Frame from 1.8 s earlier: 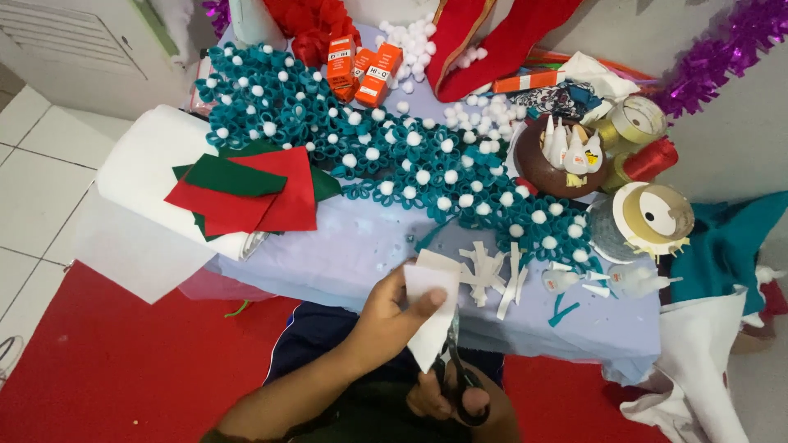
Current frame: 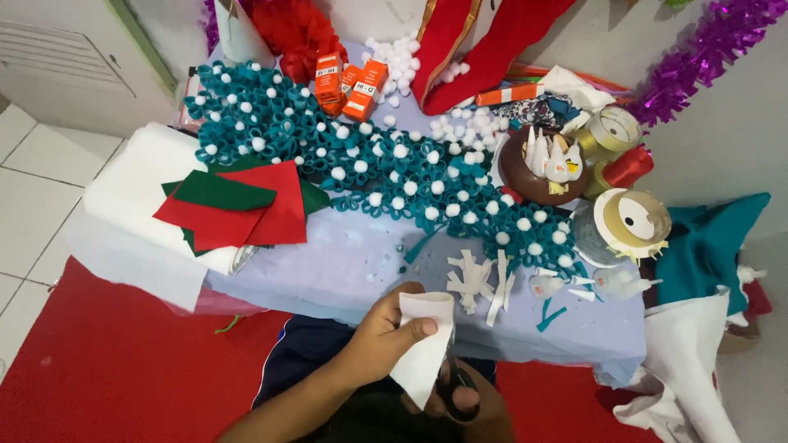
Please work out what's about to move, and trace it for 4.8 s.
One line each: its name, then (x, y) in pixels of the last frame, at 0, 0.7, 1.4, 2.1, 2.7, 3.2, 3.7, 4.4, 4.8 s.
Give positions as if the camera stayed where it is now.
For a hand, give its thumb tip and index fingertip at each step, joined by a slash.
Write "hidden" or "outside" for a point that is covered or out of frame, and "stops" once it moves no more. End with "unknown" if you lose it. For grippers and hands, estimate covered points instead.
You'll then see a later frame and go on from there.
black-handled scissors: (452, 372) (449, 375) (454, 366) (459, 327) (432, 339) (431, 336) (440, 323) (462, 309) (474, 311)
white felt piece: (424, 346) (418, 345) (418, 346) (360, 243) (362, 239) (362, 248) (349, 226) (387, 309) (419, 294)
white felt piece: (428, 298) (422, 296) (428, 303) hidden hidden hidden (360, 247) stops
left hand: (433, 320)/(425, 314) (428, 321)/(426, 307) (431, 327)/(430, 316) (366, 244)/(349, 216) (357, 262)/(358, 252) (353, 275)/(353, 239) (328, 236)/(324, 240) (352, 335)/(395, 273) (434, 344)/(432, 315)
right hand: (452, 438)/(423, 437) (417, 338)/(399, 345) (479, 392)/(453, 402) (441, 341)/(436, 349) (418, 347)/(406, 363) (417, 348)/(406, 361) (429, 325)/(416, 336) (430, 308)/(432, 309) (448, 304)/(450, 298)

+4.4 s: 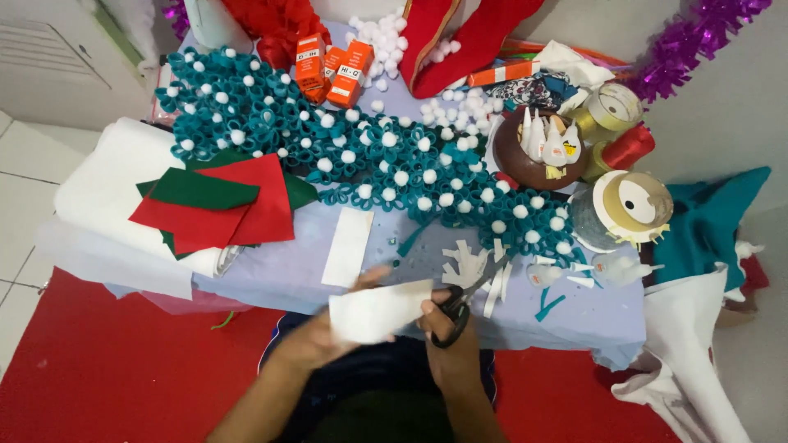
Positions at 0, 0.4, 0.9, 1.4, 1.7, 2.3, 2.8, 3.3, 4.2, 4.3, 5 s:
black-handled scissors: (458, 305) (471, 307) (417, 340) (428, 332) (430, 336) (438, 334) (438, 339) (437, 337) (437, 343) (438, 342) (440, 336)
white felt piece: (379, 310) (414, 291) (390, 256) (398, 268) (401, 269) (400, 274) (392, 278) stops
left hand: (341, 342)/(387, 272) (430, 343)/(428, 312) (404, 264)/(411, 253) (422, 279)/(423, 259) (421, 279)/(421, 260) (425, 286)/(432, 277) (418, 289)/(418, 265) stops
right hand: (425, 305)/(427, 306) (443, 300)/(446, 294) (410, 382)/(384, 355) (414, 360)/(412, 365) (422, 367)/(415, 364) (439, 362)/(415, 364) (444, 370)/(415, 372) (440, 363)/(421, 376) (443, 373)/(414, 379) (445, 372)/(416, 379) (442, 361)/(425, 377)

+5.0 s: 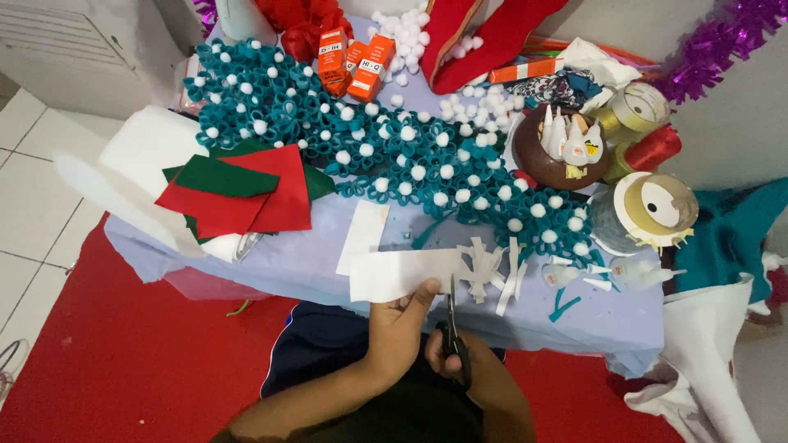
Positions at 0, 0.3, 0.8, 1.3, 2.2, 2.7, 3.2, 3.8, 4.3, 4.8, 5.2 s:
black-handled scissors: (452, 330) (455, 328) (457, 326) (458, 323) (468, 301) (443, 327) (464, 301) (484, 298) (492, 296) (468, 303) (503, 320)
white felt piece: (404, 274) (408, 279) (410, 281) (412, 282) (409, 256) (411, 252) (419, 241) (410, 241) (408, 239) (430, 230) (430, 231)
left hand: (435, 284)/(433, 258) (439, 289)/(439, 265) (441, 291)/(442, 270) (445, 295)/(449, 278) (429, 262)/(444, 268) (437, 265)/(432, 240) (444, 251)/(443, 232) (421, 249)/(432, 237) (417, 248)/(438, 251) (426, 237)/(446, 226) (433, 233)/(453, 235)
right hand: (454, 354)/(435, 370) (463, 357)/(440, 370) (459, 353)/(439, 366) (461, 350)/(440, 361) (492, 302)/(444, 332) (442, 348)/(417, 361) (470, 309)/(445, 335) (516, 299)/(482, 334) (526, 296)/(502, 332) (502, 300)/(477, 342) (541, 325)/(509, 364)

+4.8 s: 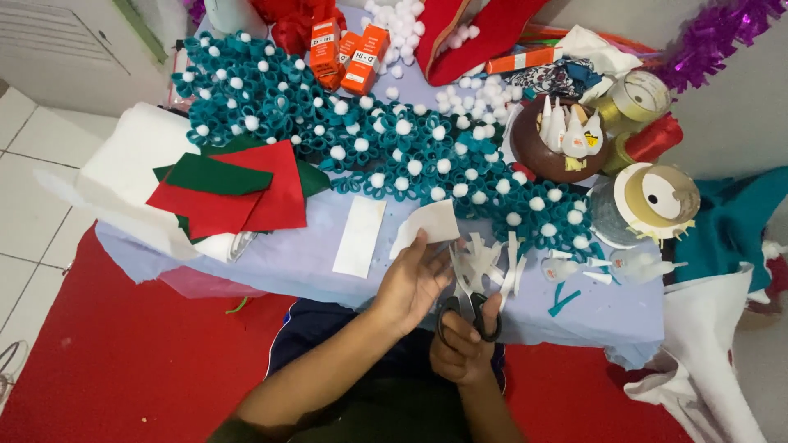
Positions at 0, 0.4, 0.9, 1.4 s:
black-handled scissors: (465, 300) (501, 317) (464, 335) (455, 330)
white felt piece: (426, 226) (425, 227) (422, 244) (417, 256)
left hand: (421, 233)/(442, 222) (429, 230)/(450, 231) (434, 261)/(443, 250) (432, 276)/(436, 261)
right hand: (499, 296)/(475, 339) (539, 322)/(507, 361) (461, 363)/(430, 357) (447, 353)/(430, 364)

